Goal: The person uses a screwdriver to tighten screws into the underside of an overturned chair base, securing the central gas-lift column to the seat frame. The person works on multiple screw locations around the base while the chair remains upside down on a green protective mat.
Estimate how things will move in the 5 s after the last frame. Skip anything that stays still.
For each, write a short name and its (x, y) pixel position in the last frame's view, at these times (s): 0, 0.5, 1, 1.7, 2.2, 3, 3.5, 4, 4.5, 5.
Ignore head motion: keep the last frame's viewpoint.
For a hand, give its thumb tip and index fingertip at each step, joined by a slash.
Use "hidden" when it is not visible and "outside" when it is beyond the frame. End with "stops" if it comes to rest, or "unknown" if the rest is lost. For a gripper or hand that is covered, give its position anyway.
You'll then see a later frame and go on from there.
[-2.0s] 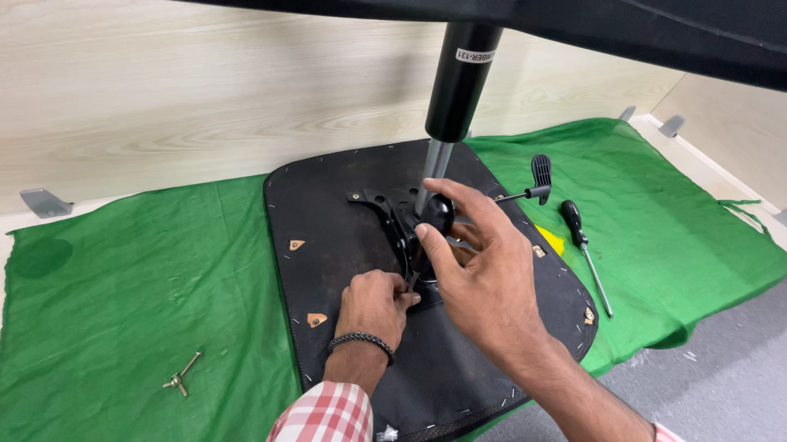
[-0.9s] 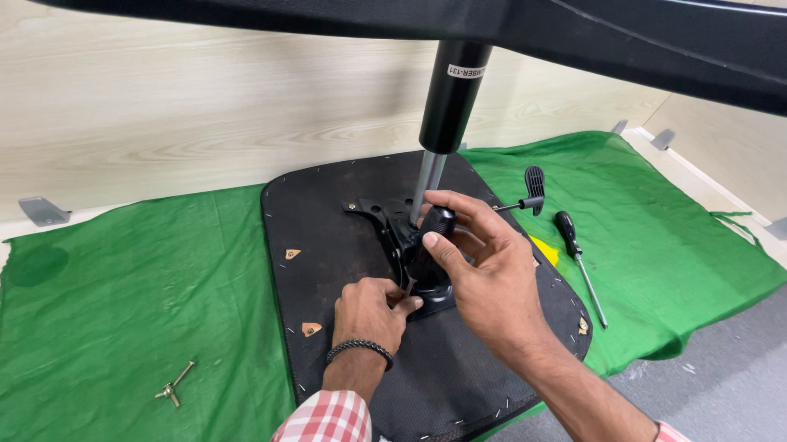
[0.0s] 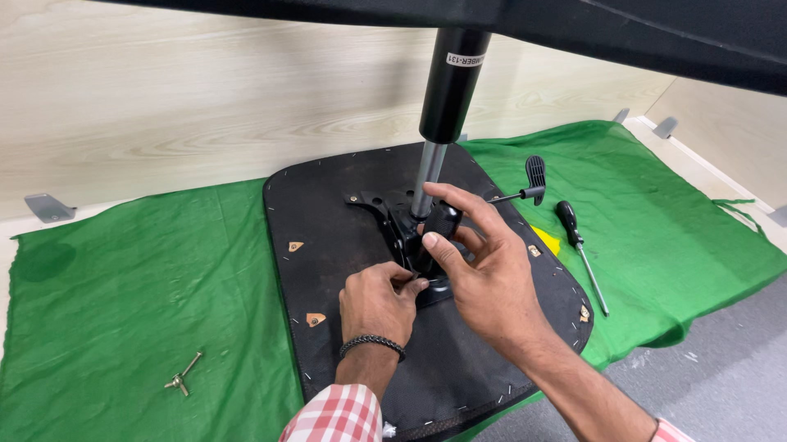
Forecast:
left hand: (424, 283)/(413, 283) (420, 279)/(419, 278) (424, 282)/(413, 284) (429, 282)/(413, 289) (424, 279)/(416, 282) (422, 282)/(413, 290) (422, 284)/(410, 289) (423, 288)/(405, 295) stops
right hand: (428, 242)/(426, 190) (430, 238)/(434, 190) (424, 247)/(437, 183) (430, 235)/(433, 181) (423, 234)/(424, 183) (436, 230)/(434, 179) (437, 227)/(433, 175) (439, 227)/(438, 178) (432, 222)/(433, 172) (438, 222)/(440, 174)

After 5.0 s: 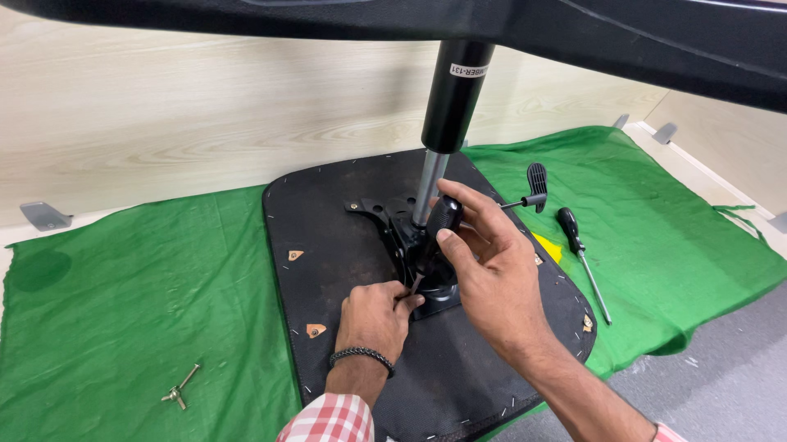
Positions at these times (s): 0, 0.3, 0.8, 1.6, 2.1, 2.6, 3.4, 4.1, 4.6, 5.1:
black-handled screwdriver: (434, 238) (434, 239) (437, 237) (430, 246) (438, 242) (440, 247) (444, 251) (436, 249) stops
left hand: (420, 298)/(410, 307) (420, 299)/(409, 306) (421, 294)/(410, 303) (420, 295)/(410, 292) (421, 293)/(411, 297) (425, 295)/(415, 296) (424, 300)/(414, 309) (422, 298)/(414, 306) (425, 304)/(411, 311) (412, 317)/(412, 316)
right hand: (441, 235)/(443, 185) (431, 239)/(439, 189) (430, 241)/(439, 196) (436, 235)/(435, 185) (435, 244)/(440, 193) (439, 251)/(437, 203) (446, 250)/(471, 203) (432, 244)/(447, 201) (429, 252)/(439, 205) (433, 248)/(438, 208)

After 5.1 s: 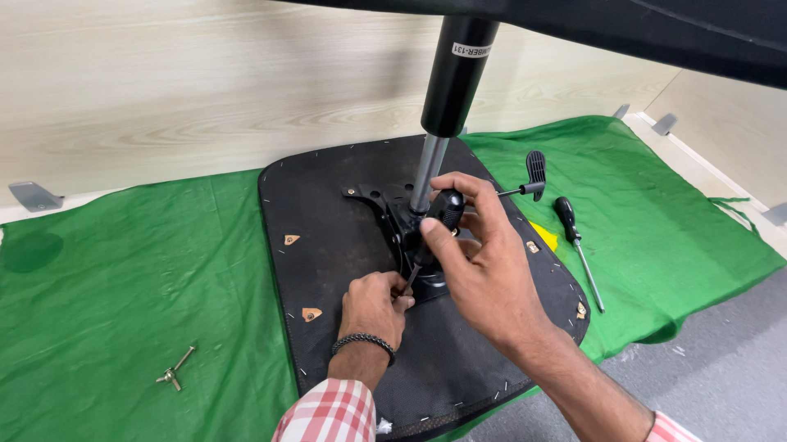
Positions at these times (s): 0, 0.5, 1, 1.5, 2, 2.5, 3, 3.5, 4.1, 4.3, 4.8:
black-handled screwdriver: (434, 228) (431, 234) (447, 244) (449, 243) (447, 243) (447, 247) (448, 245) (452, 248) (453, 247) (453, 246) (459, 255)
right hand: (432, 227)/(437, 187) (432, 221)/(432, 187) (450, 236)/(465, 222) (447, 239)/(469, 221) (439, 243)/(467, 212) (436, 232)/(471, 230) (442, 241)/(474, 244) (442, 233)/(472, 232) (449, 246)/(468, 223) (441, 242)/(474, 222) (442, 244)/(478, 240)

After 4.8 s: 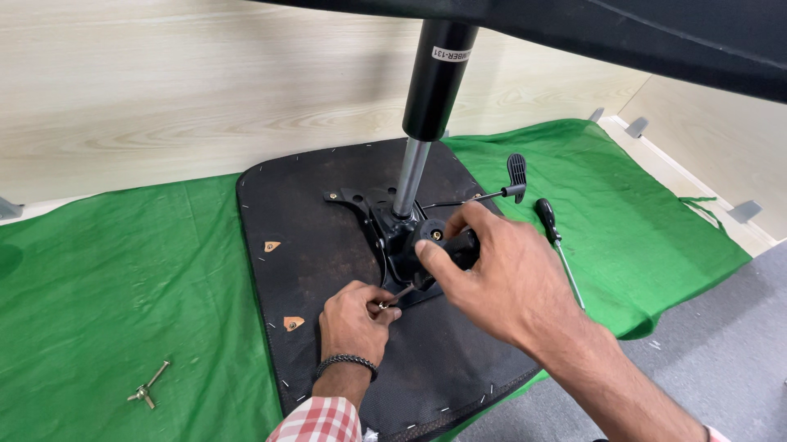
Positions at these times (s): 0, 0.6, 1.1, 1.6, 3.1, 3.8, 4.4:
left hand: (395, 314)/(394, 303) (394, 314)/(391, 303) (388, 319)/(383, 289) (389, 315)/(385, 304) stops
right hand: (426, 251)/(462, 246) (429, 255)/(457, 245) (436, 252)/(465, 245) (428, 261)/(442, 229) (425, 273)/(445, 238) (436, 276)/(460, 246) (446, 265)/(472, 260)

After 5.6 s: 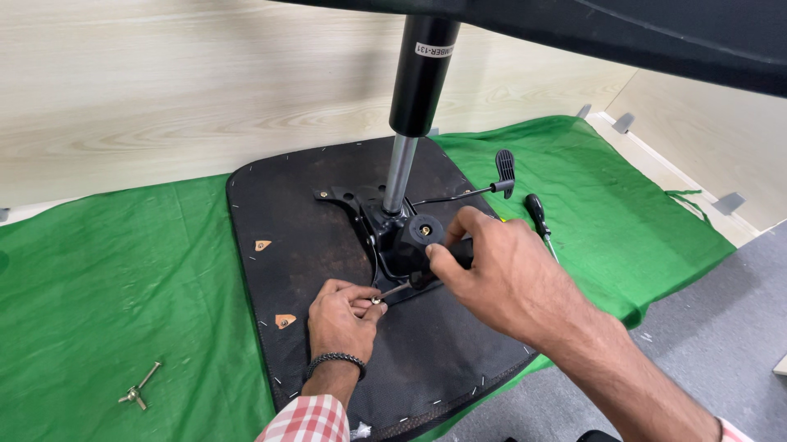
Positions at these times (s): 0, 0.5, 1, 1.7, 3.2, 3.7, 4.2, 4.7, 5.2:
right hand: (430, 254)/(460, 252) (432, 262)/(465, 251) (412, 262)/(448, 227) (430, 261)/(458, 236) (438, 243)/(459, 251) (445, 250)/(457, 239) (440, 250)/(458, 227) (432, 262)/(444, 229) (438, 267)/(454, 223)

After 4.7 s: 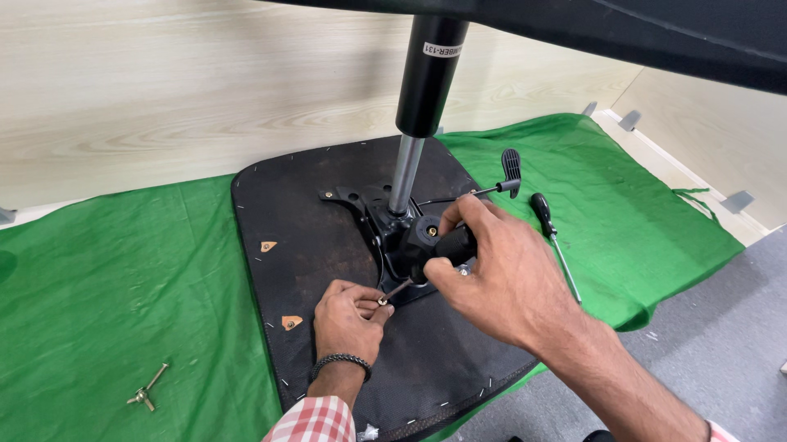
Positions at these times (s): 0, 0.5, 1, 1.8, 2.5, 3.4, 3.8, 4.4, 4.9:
black-handled screwdriver: (437, 260) (438, 260) (440, 264) (437, 269) (438, 272) (451, 314) (375, 343) (270, 388) (269, 404)
small metal screw: (382, 302) (380, 302) (379, 303) (379, 305) (379, 308) (363, 310) (296, 333) (164, 387) hidden
left hand: (389, 310)/(383, 304) (387, 311)/(382, 301) (386, 312)/(381, 301) (390, 317)/(385, 306) (391, 318)/(387, 305) (376, 313)/(369, 308) (302, 334)/(297, 328) (168, 387)/(172, 372) (162, 399)/(169, 379)
right hand: (438, 263)/(450, 230) (445, 268)/(461, 224) (439, 266)/(461, 231) (433, 259)/(464, 243) (448, 272)/(456, 240) (489, 304)/(487, 322) (409, 342)/(404, 365) (291, 388)/(287, 415) (292, 407)/(287, 425)

